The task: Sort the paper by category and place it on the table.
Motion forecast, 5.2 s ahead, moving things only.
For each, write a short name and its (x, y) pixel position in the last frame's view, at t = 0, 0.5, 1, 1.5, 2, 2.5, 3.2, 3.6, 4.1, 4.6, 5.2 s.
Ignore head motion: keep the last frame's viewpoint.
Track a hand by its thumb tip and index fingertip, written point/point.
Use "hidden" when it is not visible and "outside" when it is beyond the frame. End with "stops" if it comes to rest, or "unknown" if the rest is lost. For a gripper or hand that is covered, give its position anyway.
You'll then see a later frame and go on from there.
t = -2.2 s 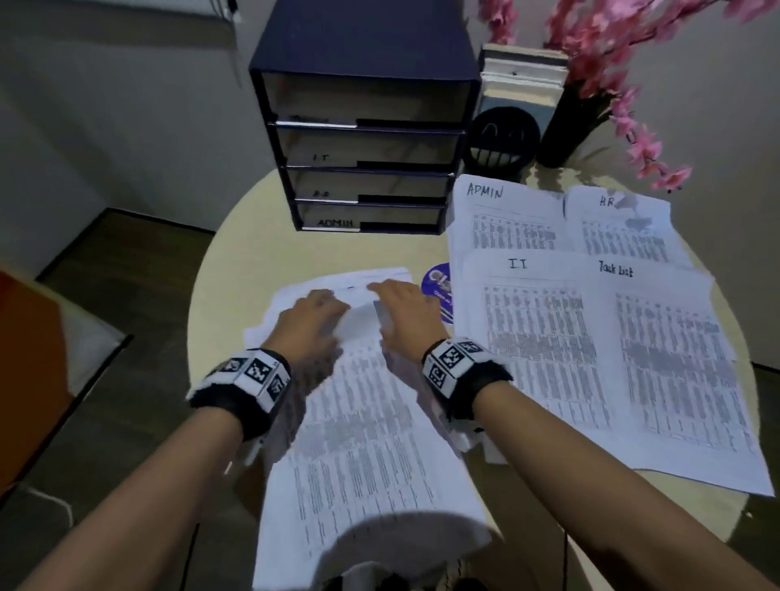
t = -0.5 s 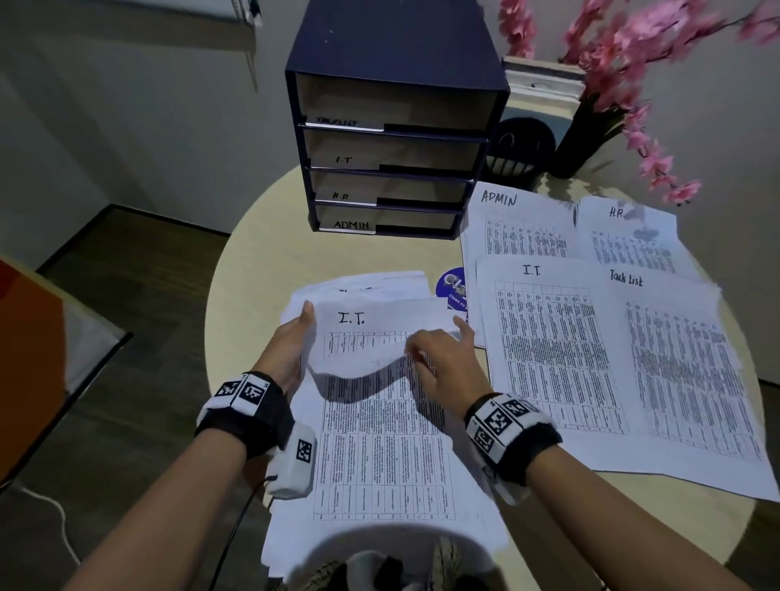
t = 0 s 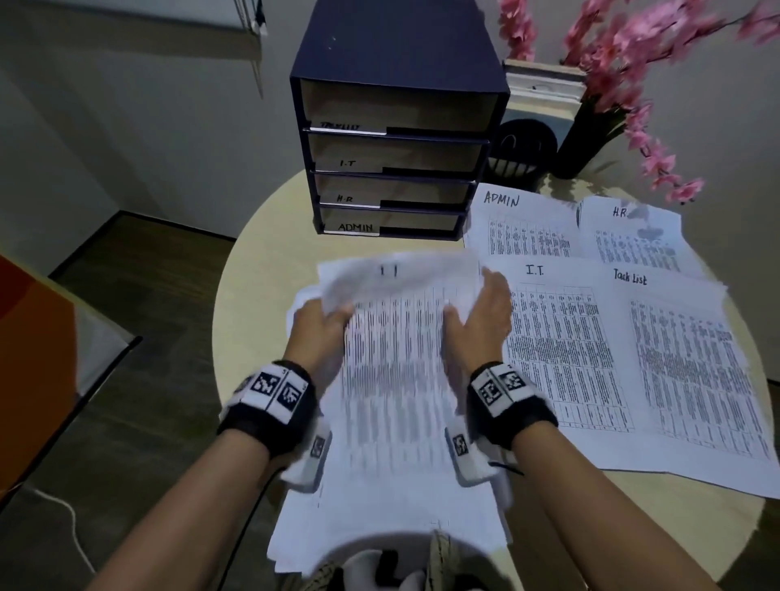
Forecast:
printed sheets headed I.T.: (396, 378) (553, 283) (530, 353) (540, 351) stops
printed sheets headed Task List: hidden (396, 423) (396, 423) (396, 426) (389, 431) (386, 430) (384, 405) (475, 303) (697, 300) (670, 356) (680, 361)
left hand: (350, 300)/(349, 304) (410, 281)/(403, 264) (379, 312)/(379, 304) (361, 310)/(357, 317) (340, 313)/(344, 294) (324, 324)/(324, 323) (351, 332)/(345, 325) (451, 229)/(456, 226) (516, 285)/(506, 281) (498, 325)/(475, 309) (328, 307)/(330, 295)
right hand: (449, 308)/(476, 270) (636, 301)/(634, 292) (602, 354)/(622, 344) (433, 315)/(417, 317) (414, 350)/(400, 341) (416, 354)/(397, 319) (411, 301)/(418, 282) (553, 257)/(567, 239) (769, 333)/(765, 326) (741, 386)/(776, 366) (417, 343)/(409, 321)

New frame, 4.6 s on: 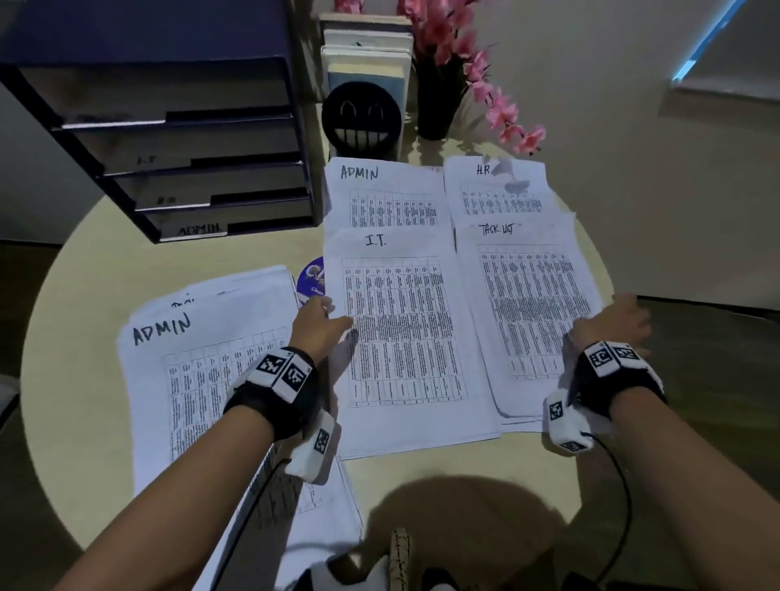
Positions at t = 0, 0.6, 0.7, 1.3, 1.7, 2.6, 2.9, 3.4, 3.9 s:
printed sheets headed ADMIN: (219, 402) (219, 402) (200, 461) (180, 459) (178, 461) (201, 461) (200, 461) (200, 466) (188, 471)
printed sheets headed H.R.: hidden hidden hidden hidden hidden (203, 320) (202, 339) (190, 344) (179, 354)
left hand: (349, 315)/(330, 300) (147, 333)/(154, 317) (145, 349)/(155, 331) (157, 358)/(144, 380) (138, 329)/(147, 360) (160, 366)/(184, 336) (142, 334)/(162, 332) (167, 379)/(141, 386) (103, 360)/(171, 346)
right hand: (587, 331)/(616, 305) (260, 353)/(253, 329) (249, 350)/(237, 317) (242, 362)/(208, 318) (249, 374)/(226, 354) (244, 356)/(238, 345) (264, 387)/(245, 368) (257, 409)/(235, 397) (249, 385)/(235, 381)

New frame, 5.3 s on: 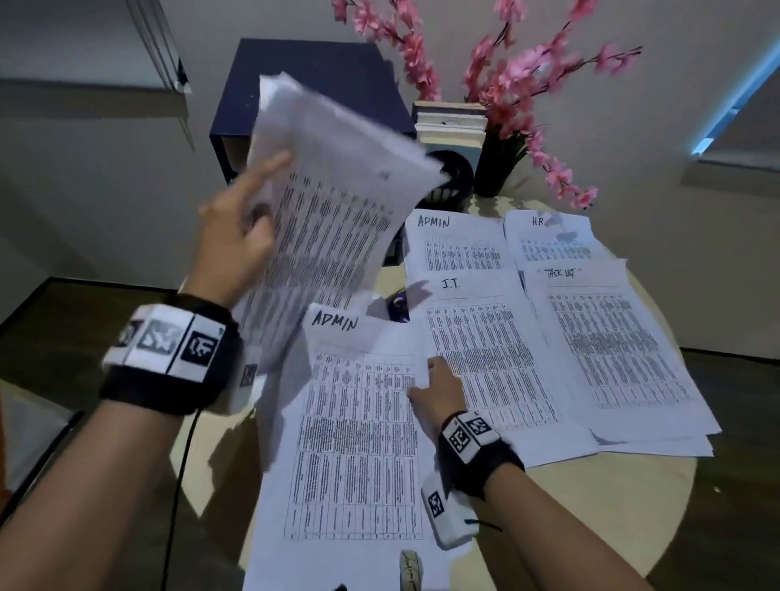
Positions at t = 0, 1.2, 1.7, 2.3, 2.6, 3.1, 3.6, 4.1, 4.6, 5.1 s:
printed sheets headed ADMIN: (356, 445) (341, 386) (341, 386) (341, 386) (367, 415) (381, 421) (386, 412) (409, 401) (400, 298) (530, 149)
printed sheets headed H.R.: (323, 232) (617, 146) (569, 235) (564, 248) stops
left hand: (262, 215)/(291, 156) (552, 289)/(533, 252) (554, 274)/(563, 270) (490, 252)/(484, 242) (324, 316)/(303, 297) (296, 345)/(292, 347) (311, 344)/(292, 359) (296, 330)/(285, 355) (343, 243)/(336, 225) (428, 295)/(425, 270)
right hand: (414, 385)/(421, 367) (666, 181)/(664, 182) (631, 259)/(625, 265) (571, 267)/(566, 261) (433, 355)/(427, 342) (435, 368)/(435, 366) (434, 361)/(432, 345) (475, 344)/(474, 349) (456, 321)/(451, 313) (570, 188)/(568, 186)

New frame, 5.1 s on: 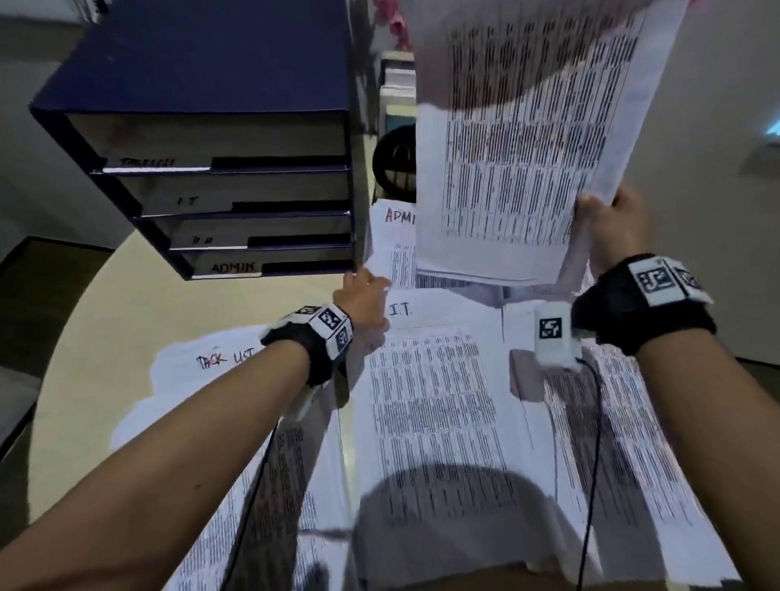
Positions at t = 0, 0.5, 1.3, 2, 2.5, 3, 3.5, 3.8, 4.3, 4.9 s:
printed sheets headed I.T.: (433, 420) (443, 402) (440, 421) (440, 421) (440, 421) (440, 421) (440, 421) hidden hidden hidden
printed sheets headed ADMIN: (530, 134) (469, 196) (422, 263) stops
printed sheet headed I.T.: (274, 494) (274, 494) (274, 494) (224, 560) (241, 548) (226, 563) (276, 430) (413, 417) (390, 442) (390, 442)
printed sheets headed Task List: (225, 358) (225, 358) (225, 358) (225, 358) (225, 358) (225, 358) (225, 358) (225, 358) (241, 524) (254, 519)
left hand: (383, 319)/(386, 282) (373, 290)/(376, 288) (266, 309)/(271, 306) (174, 446)/(166, 446) (163, 419)/(132, 455) (114, 417)/(161, 413) (150, 333)/(167, 343) (218, 373)/(207, 336) (219, 416)/(215, 417) (193, 368)/(197, 344)
right hand: (578, 196)/(576, 193) (512, 274)/(502, 276) (376, 362)/(366, 354) (302, 395)/(311, 411) (363, 410)/(358, 428) (353, 418)/(334, 418) (386, 369)/(377, 379) (499, 376)/(486, 374) (272, 394)/(264, 387) (280, 415)/(281, 387)

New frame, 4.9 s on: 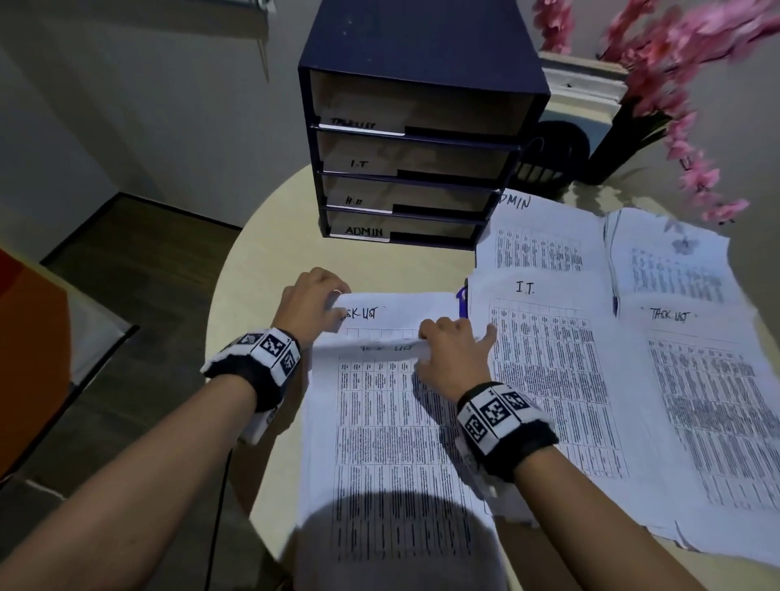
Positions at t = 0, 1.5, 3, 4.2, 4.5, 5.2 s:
printed sheets headed Task List: (396, 445) (474, 236) (723, 407) stops
stack of printed sheets headed I.T.: hidden (433, 455) (433, 455) (390, 456) (391, 478) (415, 356)
printed sheet headed ADMIN: hidden hidden hidden hidden (365, 354) (282, 220)
left hand: (343, 310)/(345, 290) (423, 158)/(426, 132) (336, 331)/(296, 320) (321, 314)/(332, 336) (314, 326)/(344, 366) (343, 262)/(336, 244)
right hand: (423, 359)/(421, 337) (517, 307)/(515, 294) (458, 365)/(450, 343) (410, 367)/(405, 363) (422, 384)/(398, 366) (511, 234)/(549, 251)

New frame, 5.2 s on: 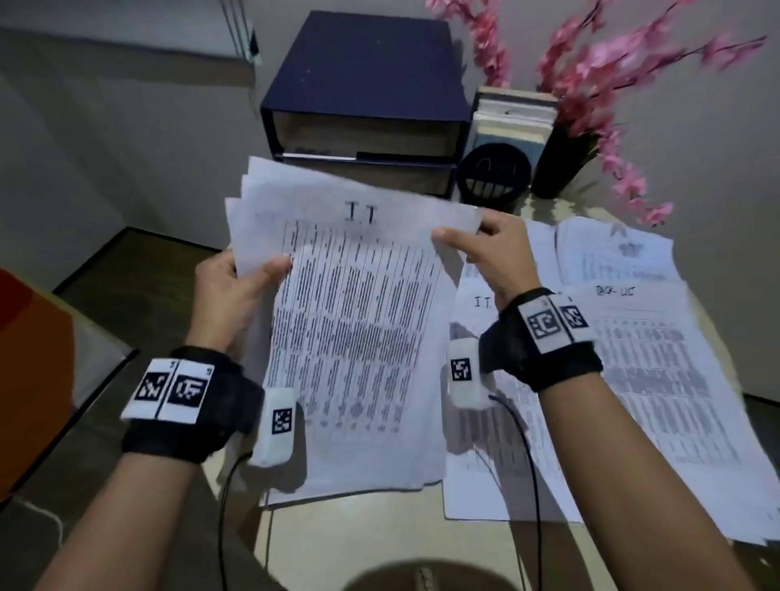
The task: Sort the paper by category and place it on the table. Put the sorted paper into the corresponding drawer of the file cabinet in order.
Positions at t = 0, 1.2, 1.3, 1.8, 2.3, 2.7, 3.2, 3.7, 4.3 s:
stack of printed sheets headed I.T.: (351, 335) (511, 394) (511, 394) (483, 366) (473, 344) (489, 315) (412, 213) (349, 281) (357, 272)
printed sheet headed ADMIN: (238, 225) (599, 141) (617, 127) (560, 191) (480, 275) stops
left hand: (288, 257)/(284, 244) (503, 298)/(481, 258) (494, 333)/(470, 276) (444, 286)/(458, 290) (429, 259)/(432, 265) (416, 195)/(410, 201) (341, 186)/(308, 166) (282, 253)/(278, 237) (295, 263)/(310, 233)
right hand: (428, 230)/(456, 242) (629, 162)/(636, 159) (634, 157)/(644, 154) (581, 222)/(578, 219) (555, 230)/(561, 230) (541, 274)/(537, 265) (505, 221)/(534, 182) (430, 291)/(438, 272) (433, 246)/(422, 247)

